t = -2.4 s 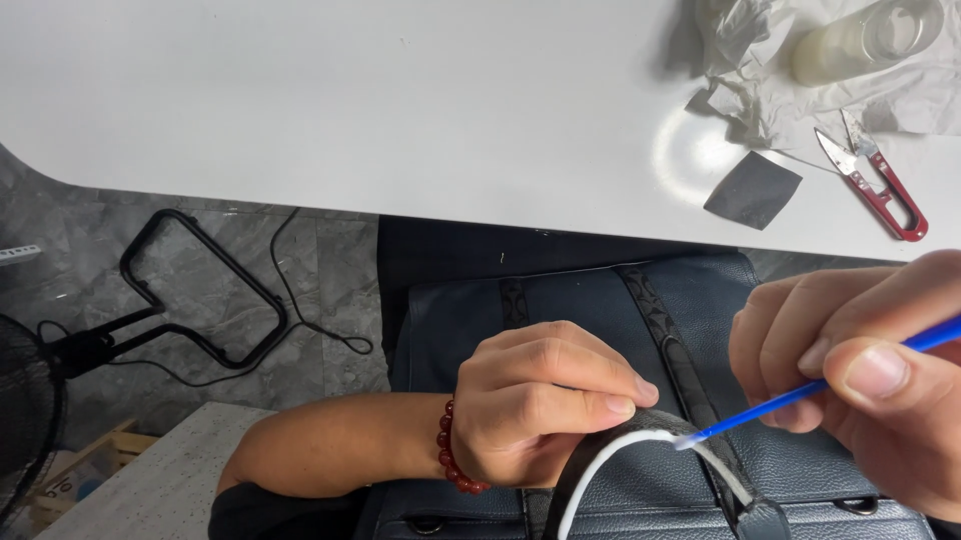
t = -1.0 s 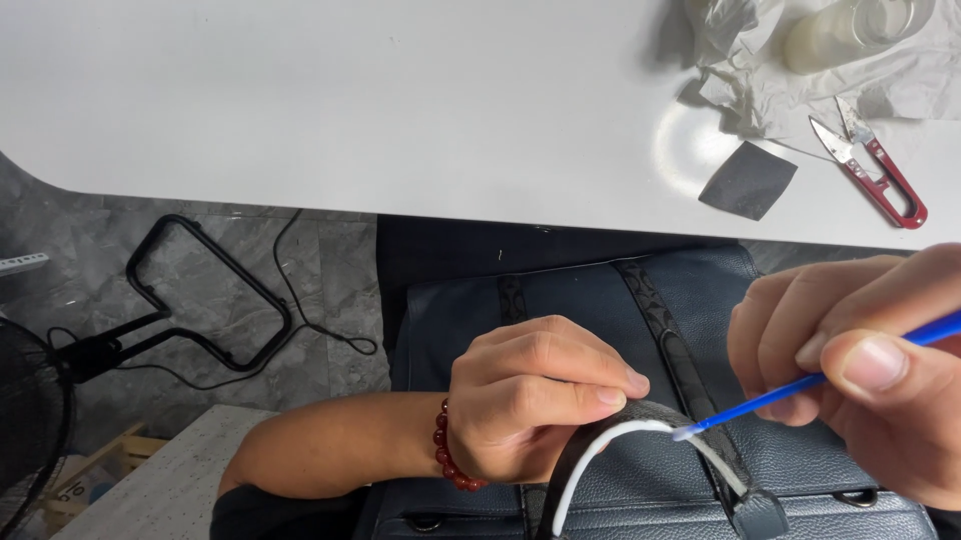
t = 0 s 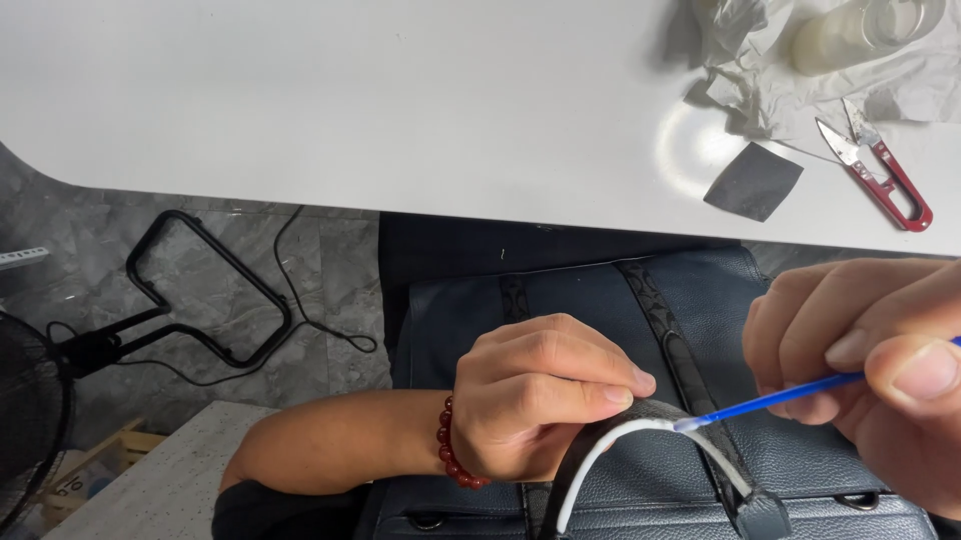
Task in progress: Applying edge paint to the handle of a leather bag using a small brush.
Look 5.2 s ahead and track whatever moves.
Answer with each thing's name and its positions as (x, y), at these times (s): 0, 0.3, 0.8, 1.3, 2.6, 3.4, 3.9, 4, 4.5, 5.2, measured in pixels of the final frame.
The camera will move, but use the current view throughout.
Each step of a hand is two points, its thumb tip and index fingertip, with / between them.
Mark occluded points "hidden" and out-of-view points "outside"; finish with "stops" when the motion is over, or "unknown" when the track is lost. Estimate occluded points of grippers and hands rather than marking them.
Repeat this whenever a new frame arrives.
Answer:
thin blue paintbrush: (818, 386) (812, 390) (804, 397) (804, 403) (799, 414) (805, 421) (797, 425) (794, 427) (796, 440) (809, 441)
right hand: (892, 356)/(844, 345) (887, 365)/(840, 348) (870, 375)/(824, 361) (858, 387)/(831, 363) (806, 435)/(835, 382) (813, 439)/(844, 392) (804, 444)/(836, 402) (800, 421)/(835, 398) (801, 427)/(838, 411) (802, 439)/(844, 420)

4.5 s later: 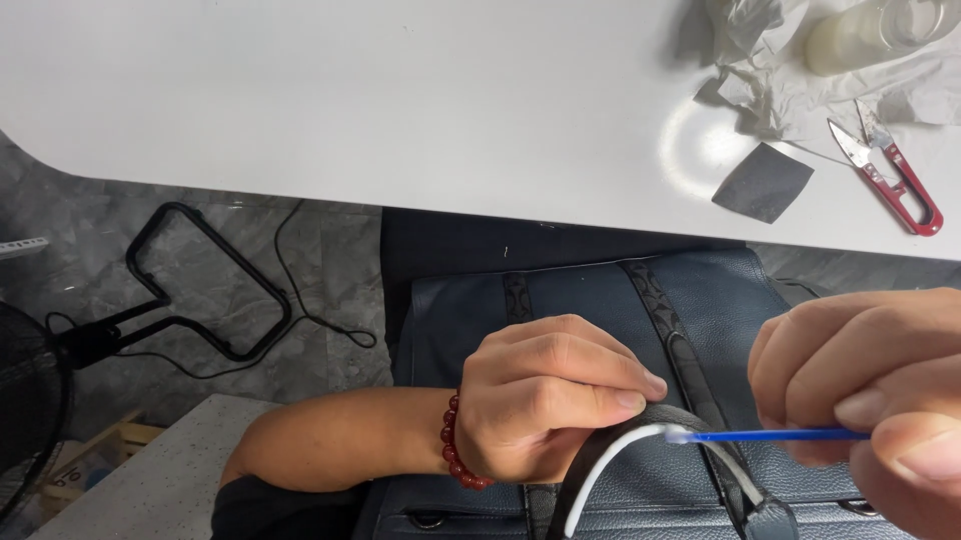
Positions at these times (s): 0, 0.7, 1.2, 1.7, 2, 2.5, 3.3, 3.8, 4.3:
thin blue paintbrush: (808, 435) (821, 437) (813, 427) (814, 414) (823, 415) (821, 362) (823, 361) (832, 384) (814, 412)
left hand: (653, 440)/(635, 404) (650, 440)/(632, 401) (645, 435)/(629, 399) (650, 432)/(633, 397) (646, 435)/(629, 397) (644, 438)/(627, 400) (638, 445)/(626, 408) (644, 445)/(627, 413) (644, 451)/(624, 432)
right hand: (812, 424)/(853, 405) (812, 436)/(859, 415) (826, 418)/(855, 405) (836, 412)/(852, 377) (864, 432)/(859, 390) (869, 319)/(836, 335) (867, 315)/(839, 334) (886, 339)/(845, 355) (913, 386)/(846, 373)

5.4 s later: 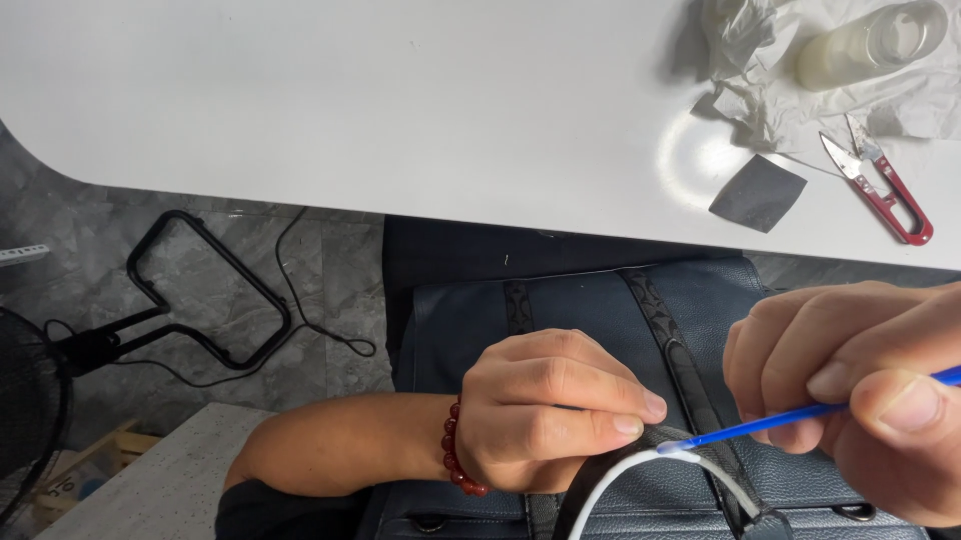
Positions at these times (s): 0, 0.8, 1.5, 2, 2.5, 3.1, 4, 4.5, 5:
thin blue paintbrush: (808, 413) (819, 421) (834, 411) (833, 408) (837, 432) (829, 441) (837, 436) (837, 421) hidden
navy leather bag: (643, 361) (645, 362) (652, 361) (657, 357) (659, 362) (661, 363) (657, 361) (657, 358) (695, 414)
left hand: (648, 441)/(628, 430) (644, 440)/(627, 429) (649, 446)/(628, 425) (649, 449)/(629, 427) (643, 444)/(629, 436) (634, 437)/(628, 446) (643, 443)/(629, 434) (651, 452)/(630, 414) (625, 316)/(609, 295)
right hand: (896, 396)/(836, 376) (907, 390)/(852, 384) (911, 385)/(858, 386) (909, 389)/(855, 389) (913, 400)/(858, 418) (908, 416)/(859, 410) (918, 405)/(870, 413) (920, 396)/(871, 397) unknown

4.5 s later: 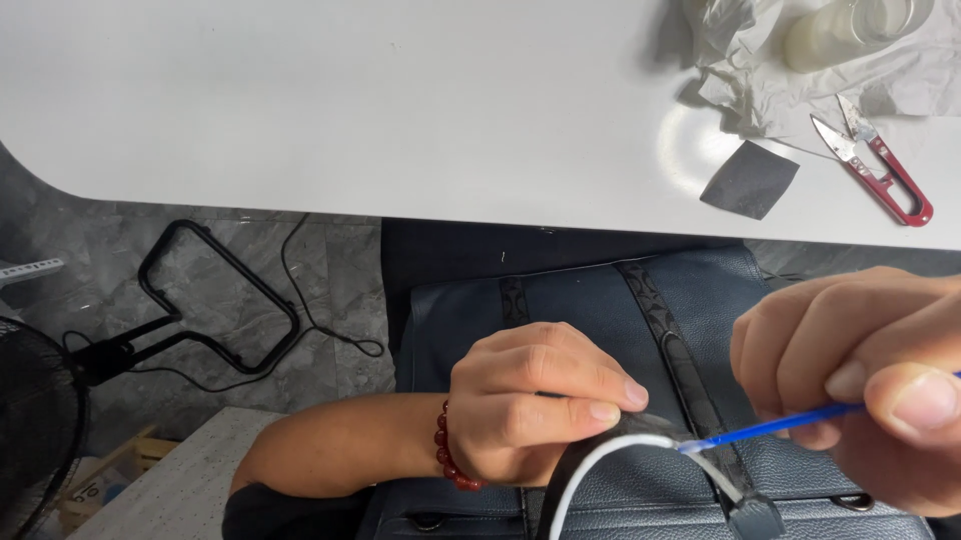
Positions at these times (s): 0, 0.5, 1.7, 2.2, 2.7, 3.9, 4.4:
thin blue paintbrush: (817, 415) hidden outside outside outside (889, 308) (881, 326)
navy leather bag: (637, 355) (683, 410) (788, 438) (767, 438) (748, 432) (696, 402) (692, 394)
left hand: (633, 450)/(610, 413) (610, 314)/(593, 293) (688, 314)/(670, 298) (686, 310)/(669, 293) (674, 310)/(656, 293) (691, 341)/(667, 315) (694, 341)/(668, 312)

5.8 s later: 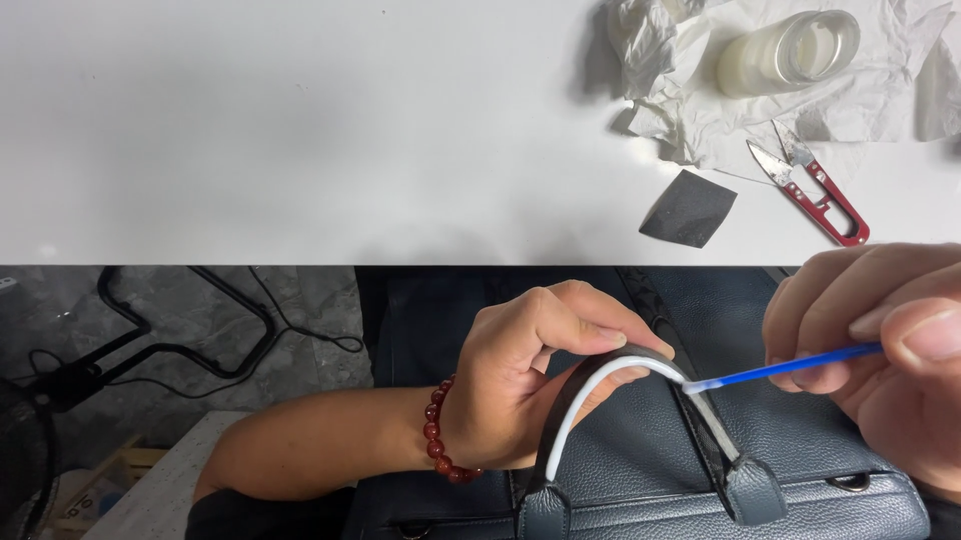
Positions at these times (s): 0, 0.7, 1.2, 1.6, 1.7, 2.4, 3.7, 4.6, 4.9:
thin blue paintbrush: (814, 360) (820, 371) (823, 360) (832, 330) (826, 326) (819, 348) (821, 373) (820, 376) (809, 369)
navy leather bag: (631, 418) (627, 418) (620, 419) (615, 416) (615, 416) (614, 415) stops
left hand: (635, 373)/(605, 341) (642, 376)/(608, 345) (643, 375)/(599, 347) (636, 351)/(589, 337) (639, 354)/(593, 336) (641, 365)/(596, 334) (637, 371)/(590, 342) stops
right hand: (915, 319)/(861, 311) (839, 359)/(866, 327) (904, 327)/(877, 310) (943, 261)/(891, 291) (947, 265)/(893, 277) (879, 332)/(868, 298) (824, 369)/(851, 379) (806, 400)/(861, 414) (812, 376)/(837, 378)

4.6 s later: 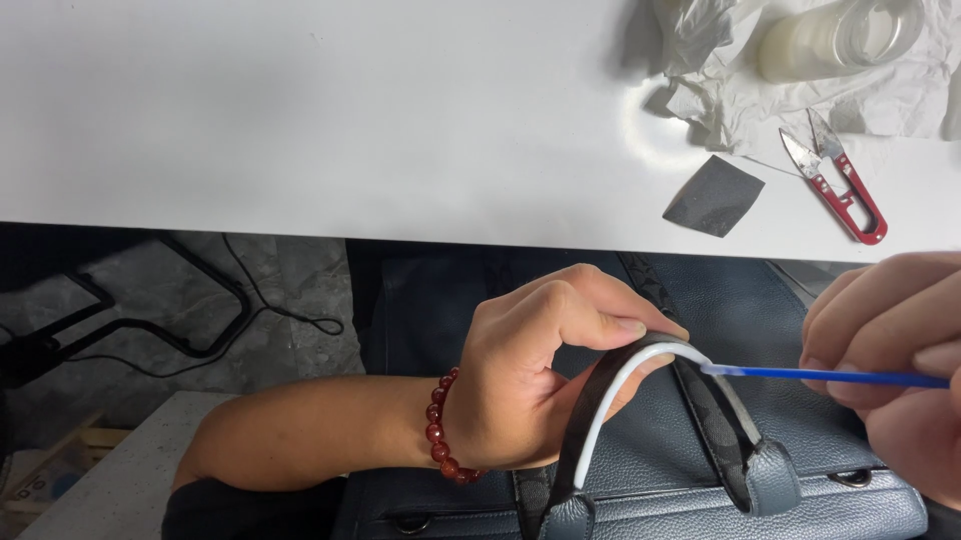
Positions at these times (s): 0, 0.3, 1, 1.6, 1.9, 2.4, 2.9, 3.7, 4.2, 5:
thin blue paintbrush: (838, 376) (831, 370) (841, 382) (844, 387) (844, 383) (835, 380) (840, 385) (832, 386) (841, 393) (880, 447)
navy leather bag: (643, 411) (642, 411) (648, 416) (647, 416) (647, 417) (646, 418) (645, 416) (644, 419) (644, 419) (681, 439)
left hand: (671, 363)/(627, 334) (671, 365)/(626, 333) (672, 371)/(630, 338) (672, 371)/(630, 338) (674, 372)/(631, 338) (671, 372)/(629, 344) (670, 371)/(628, 342) (667, 376)/(625, 344) (663, 375)/(621, 346) (660, 396)/(633, 359)
right hand: (824, 400)/(877, 416) (833, 377)/(860, 379) (828, 377)/(886, 411) (824, 406)/(887, 417) (823, 403)/(874, 415) (826, 398)/(857, 400) (833, 419)/(870, 416) (847, 401)/(862, 401) (821, 394)/(874, 403) (852, 442)/(950, 427)

